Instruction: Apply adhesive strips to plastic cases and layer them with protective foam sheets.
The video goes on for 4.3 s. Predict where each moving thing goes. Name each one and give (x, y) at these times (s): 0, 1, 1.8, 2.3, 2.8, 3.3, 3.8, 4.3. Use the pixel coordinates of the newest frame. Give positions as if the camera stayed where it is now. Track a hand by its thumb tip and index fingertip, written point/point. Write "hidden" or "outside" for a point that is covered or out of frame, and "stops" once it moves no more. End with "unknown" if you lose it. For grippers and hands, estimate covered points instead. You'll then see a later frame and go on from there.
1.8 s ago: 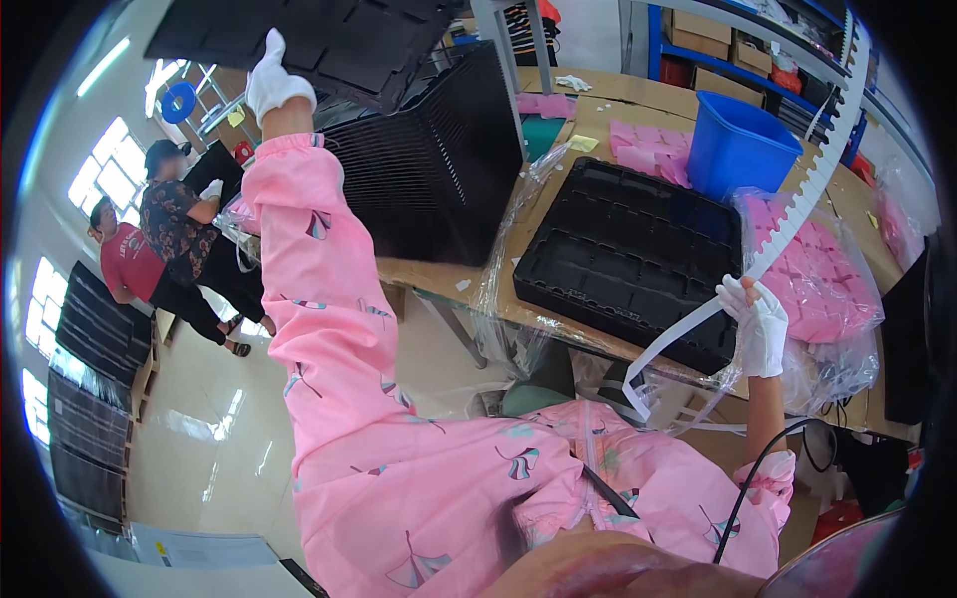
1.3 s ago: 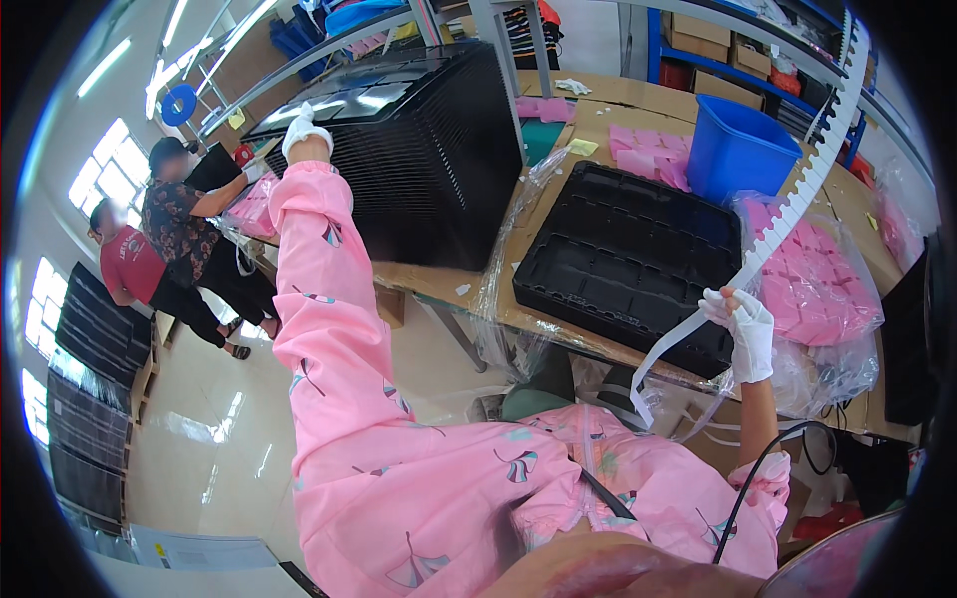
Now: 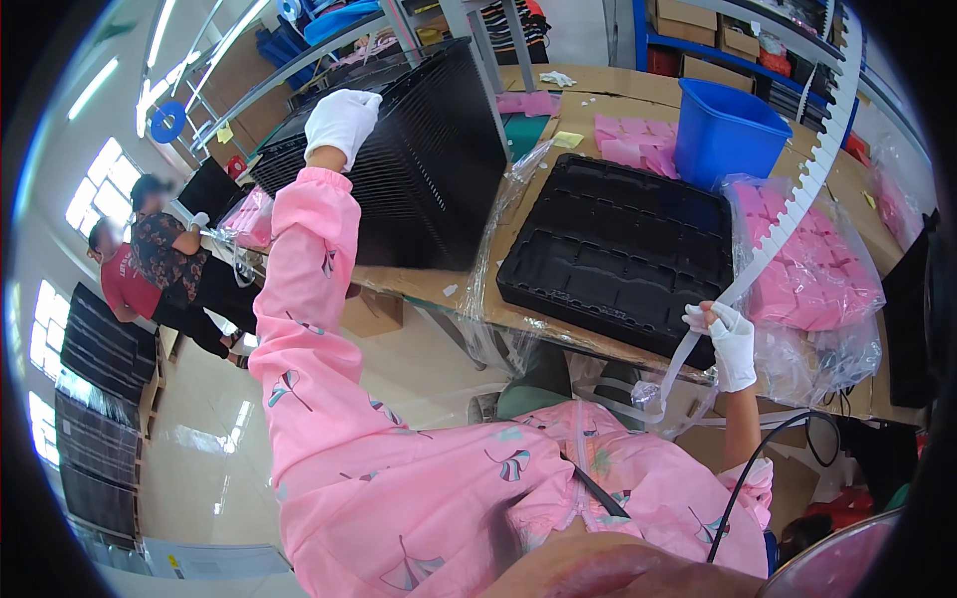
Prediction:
long white strip of adhesive tabs: (787, 221) (776, 220) (781, 245) (778, 238) (719, 223) (698, 223) (670, 276) (669, 283)
left hand: (379, 97)/(372, 103) (399, 92)/(392, 97) (706, 211)/(711, 192) (748, 227)/(746, 219) (751, 182)/(739, 153) (721, 190)/(715, 183) (689, 234)/(684, 234) (689, 237)/(683, 242)
right hand: (708, 311)/(700, 304) (700, 313)/(695, 305) (783, 297)/(778, 286) (777, 281)/(751, 258) (698, 260)/(698, 256) (666, 268)/(666, 263) (689, 278)/(703, 255) (678, 273)/(683, 255)

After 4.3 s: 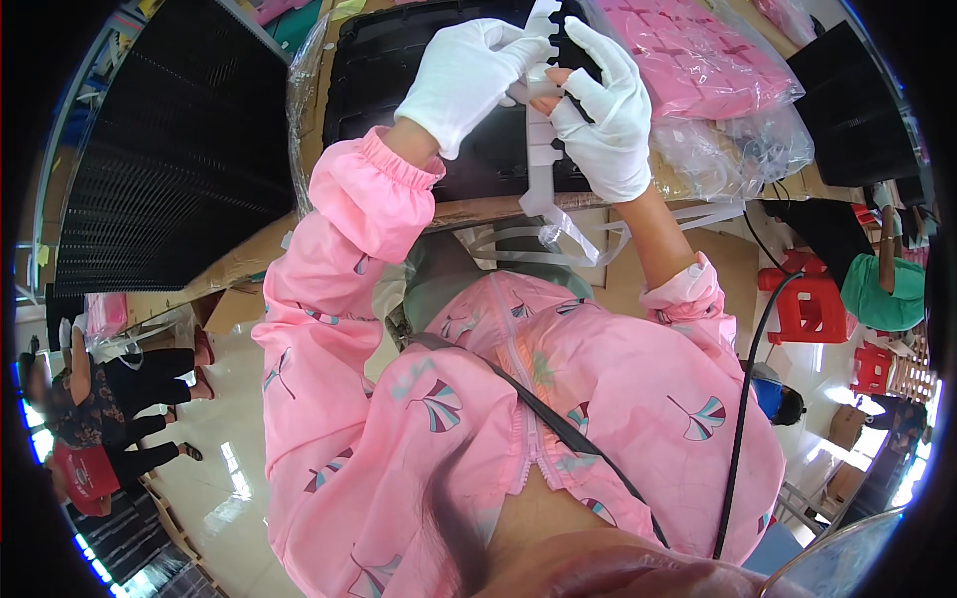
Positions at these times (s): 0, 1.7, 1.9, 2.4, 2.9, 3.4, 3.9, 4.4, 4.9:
long white strip of adhesive tabs: (540, 112) (495, 119) (496, 118) (512, 104) (510, 93) (497, 90) (663, 52) (648, 46) (530, 109)
small white adhesive tab: (538, 87) (589, 144) (590, 145) hidden hidden hidden hidden hidden (586, 137)
small white adhesive tab: hidden hidden hidden hidden (513, 92) (522, 81) (385, 151) (387, 163) hidden
left hand: (548, 47)/(540, 56) (507, 29)/(508, 39) (506, 30)/(510, 40) (522, 29)/(522, 36) (521, 36)/(522, 47) (493, 21)/(496, 30) (620, 117)/(629, 133) (599, 111)/(611, 121) (546, 32)/(552, 39)
right hand: (547, 96)/(549, 71) (600, 134)/(597, 138) (597, 138)/(592, 137) (554, 99)/(559, 72) (523, 107)/(525, 101) (540, 79)/(538, 81) (383, 141)/(382, 142) (385, 158)/(387, 148) (568, 41)/(563, 34)

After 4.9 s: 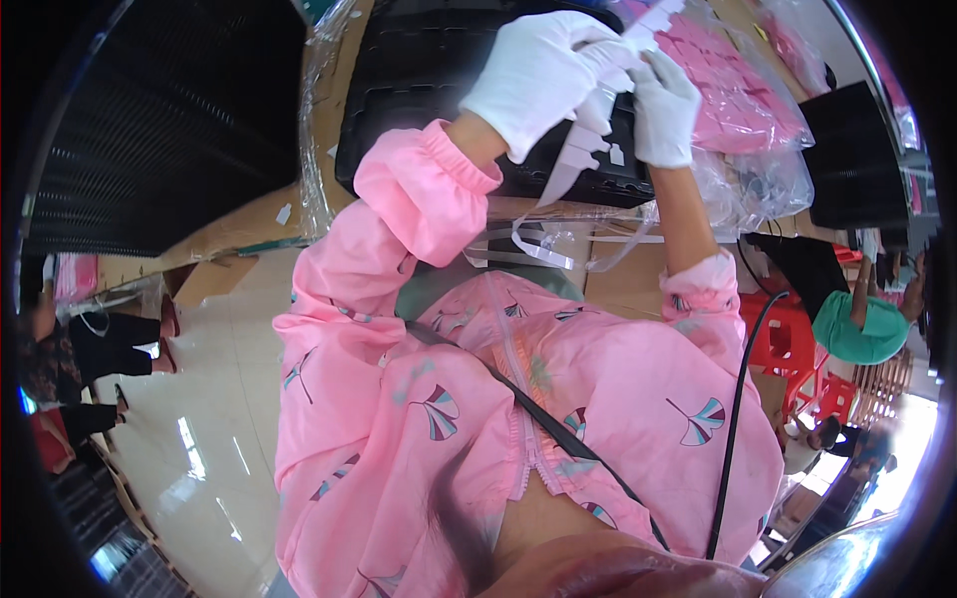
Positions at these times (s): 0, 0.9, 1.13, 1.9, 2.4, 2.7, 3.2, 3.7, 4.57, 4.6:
long white strip of adhesive tabs: (591, 120) (608, 81) (600, 75) (565, 65) (567, 3) outside (574, 4) (581, 6) (585, 15) (580, 15)
small white adhesive tab: hidden (599, 104) (589, 102) (636, 13) (607, 36) (601, 33) hidden hidden hidden hidden
left hand: (627, 51)/(626, 58) (620, 33)/(617, 43) (603, 29)/(601, 38) (584, 5)/(585, 15) outside/(554, 0) outside/(542, 8) (550, 2)/(545, 13) (560, 10)/(557, 13) stops
right hand: (624, 59)/(620, 51) (598, 121)/(610, 114) (594, 115)/(603, 111) (643, 29)/(639, 13) (615, 34)/(612, 34) (614, 30)/(605, 28) (599, 35)/(605, 31) (616, 37)/(619, 32) (614, 55)/(626, 50) (612, 54)/(625, 50)

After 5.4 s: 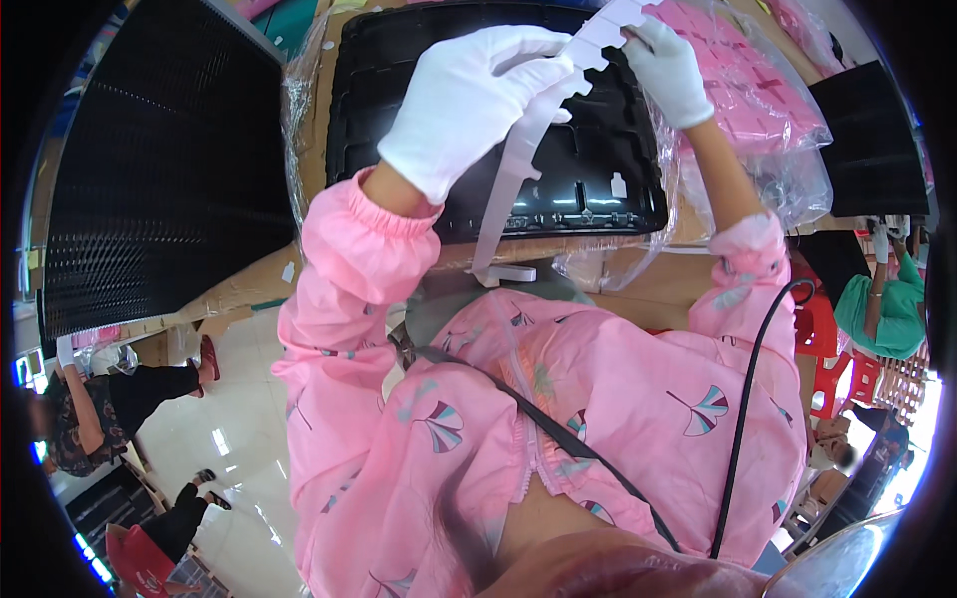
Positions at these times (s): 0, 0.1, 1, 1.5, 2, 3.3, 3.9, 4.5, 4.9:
long white strip of adhesive tabs: (561, 87) (561, 98) (564, 150) (549, 146) (553, 124) (716, 67) (779, 196) stops
small white adhesive tab: hidden hidden (565, 168) (551, 169) (552, 68) (394, 33) hidden hidden hidden
left hand: (559, 65)/(561, 48) (573, 75)/(574, 61) (579, 132)/(571, 119) (559, 123)/(552, 116) (540, 112)/(545, 106) (532, 158)/(547, 141) (373, 233)/(378, 213) (372, 244)/(378, 224) (369, 244)/(375, 223)
right hand: (624, 39)/(620, 26) (624, 65)/(625, 49) (568, 183)/(578, 161) (561, 177)/(565, 177) (566, 67)/(556, 51) (396, 17)/outside (403, 173)/(398, 168) (401, 171)/(404, 167) (406, 170)/(408, 169)

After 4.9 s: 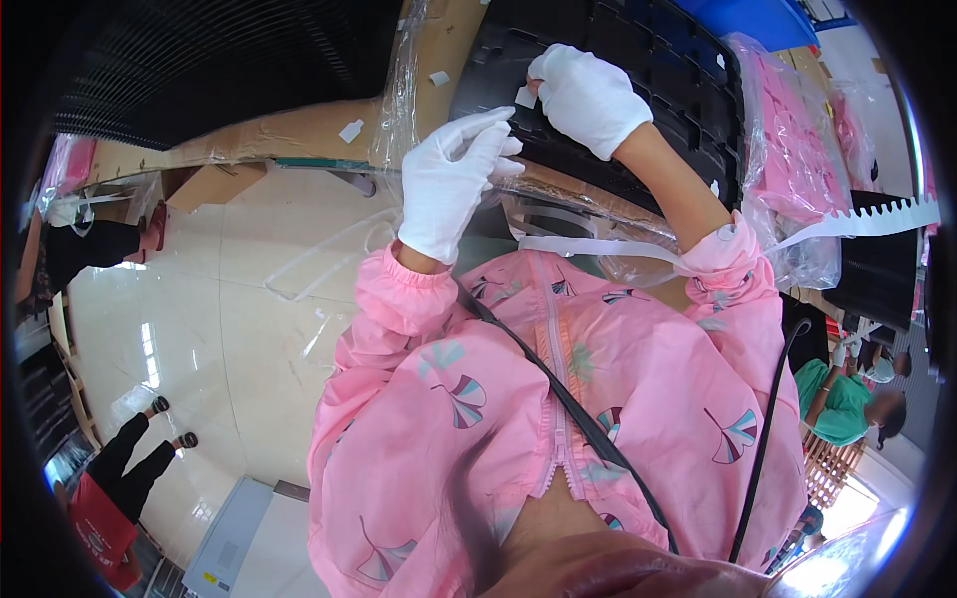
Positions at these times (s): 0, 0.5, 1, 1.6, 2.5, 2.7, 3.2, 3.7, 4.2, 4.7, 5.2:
left hand: (500, 129)/(503, 114) (498, 134)/(502, 119) (504, 145)/(510, 130) (602, 180)/(605, 165) (662, 180)/(661, 164) (665, 178)/(663, 163) (663, 176)/(661, 162) (662, 178)/(661, 163) (703, 143)/(698, 143) (682, 105)/(680, 105) (688, 115)/(686, 116)
right hand: (546, 84)/(541, 85) (539, 91)/(541, 88) (558, 116)/(551, 113) (708, 168)/(706, 156) (718, 185)/(711, 184) (709, 186)/(707, 181) (710, 190)/(714, 188) (715, 205)/(715, 204) (697, 165)/(688, 146) (714, 59)/(712, 51) (719, 64)/(717, 64)

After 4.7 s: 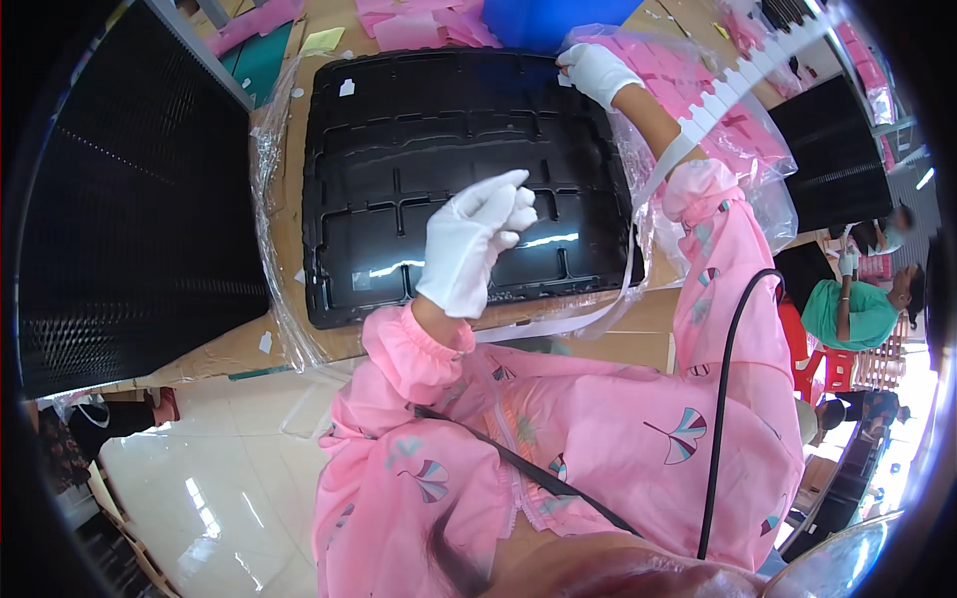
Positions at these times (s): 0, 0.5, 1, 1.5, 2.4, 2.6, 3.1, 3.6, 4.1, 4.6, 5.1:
small white adhesive tab: (564, 79) (566, 82) (567, 84) (564, 82) (551, 117) (515, 166) hidden hidden hidden hidden hidden
small white adhesive tab: (347, 88) (347, 88) (347, 88) (347, 88) (347, 88) (347, 88) (347, 88) (359, 85) (356, 79) (384, 98) hidden
left hand: (509, 188)/(518, 178) (518, 199)/(527, 189) (516, 200)/(526, 189) (514, 200)/(523, 188) (505, 188)/(513, 177) (490, 175)/(502, 168) (439, 184)/(448, 165) (446, 190)/(460, 170) (463, 190)/(478, 166) (445, 185)/(458, 163) (522, 92)/(525, 86)
right hand: (561, 72)/(558, 63) (570, 74)/(570, 74) (567, 80)/(569, 72) (565, 78)/(568, 75) (573, 112)/(573, 109) (539, 163)/(534, 158) (387, 73)/(380, 72) (370, 72)/(370, 70) (369, 73)/(374, 68) (413, 87)/(414, 85) (547, 122)/(536, 108)

